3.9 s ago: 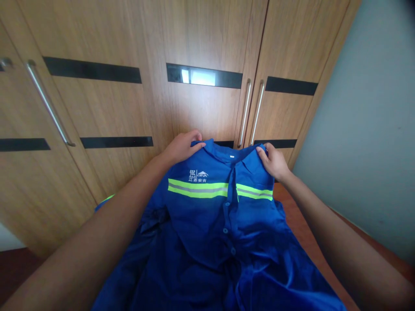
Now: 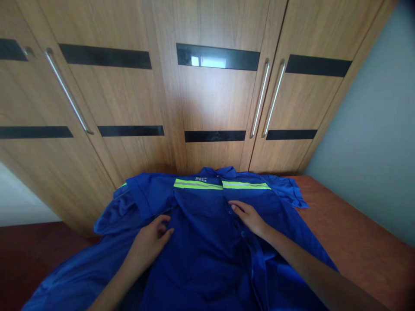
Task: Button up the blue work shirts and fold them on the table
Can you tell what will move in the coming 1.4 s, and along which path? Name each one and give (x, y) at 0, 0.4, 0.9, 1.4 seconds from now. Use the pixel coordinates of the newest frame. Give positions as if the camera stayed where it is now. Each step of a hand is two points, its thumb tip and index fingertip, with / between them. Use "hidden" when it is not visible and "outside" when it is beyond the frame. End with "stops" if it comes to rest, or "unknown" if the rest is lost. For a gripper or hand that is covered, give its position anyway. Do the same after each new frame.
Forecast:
blue work shirt with reflective stripe: (224, 238) (223, 241) (225, 241) (229, 248)
right hand: (233, 207)/(228, 206) (233, 212)/(225, 205) (227, 215)/(224, 201) (232, 210)/(232, 197)

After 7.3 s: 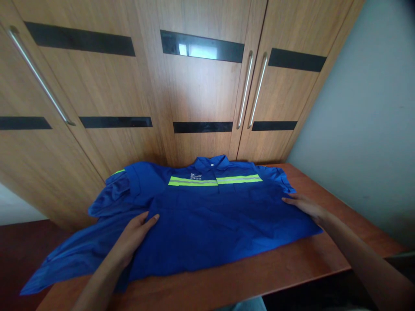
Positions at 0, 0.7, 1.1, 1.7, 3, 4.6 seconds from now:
left hand: (162, 215)/(165, 217) (160, 207)/(160, 213) (157, 214)/(159, 216) (158, 218)/(160, 219) (227, 258)/(230, 226) (179, 168)/(178, 163)
right hand: (284, 198)/(283, 199) (285, 196)/(284, 197) (288, 202)/(288, 197) (292, 204)/(293, 200) (234, 227)/(230, 207) (264, 203)/(261, 196)

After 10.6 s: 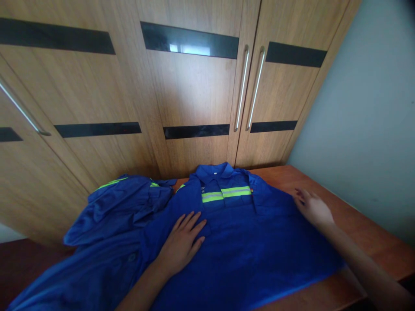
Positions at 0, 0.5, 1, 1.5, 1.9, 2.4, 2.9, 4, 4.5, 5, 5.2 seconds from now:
blue work shirt with reflective stripe: (232, 235) (232, 235) (232, 235) (231, 235) (231, 235) (233, 240) (242, 244) (241, 242) (241, 244) (240, 240) (240, 238)
right hand: (292, 198)/(292, 192) (298, 201)/(298, 206) (302, 201)/(298, 198) (263, 209)/(259, 206) (262, 205)/(258, 204) unknown

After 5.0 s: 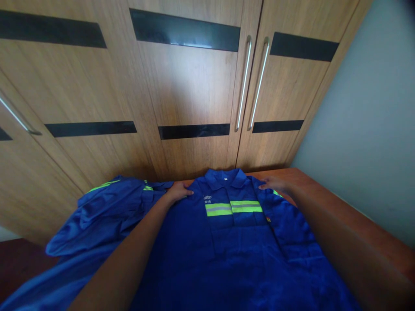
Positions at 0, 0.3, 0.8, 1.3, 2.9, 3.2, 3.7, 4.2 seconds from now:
blue work shirt with reflective stripe: (240, 251) (239, 249) (238, 248) (238, 249) (241, 256) (236, 240) (244, 260) (242, 262)
left hand: (195, 194)/(193, 194) (195, 191)/(195, 191) (199, 185)/(198, 186) (197, 184)/(198, 185) (197, 200)/(198, 194) (193, 186)/(197, 184) (194, 289)/(207, 287) (182, 285)/(199, 276)

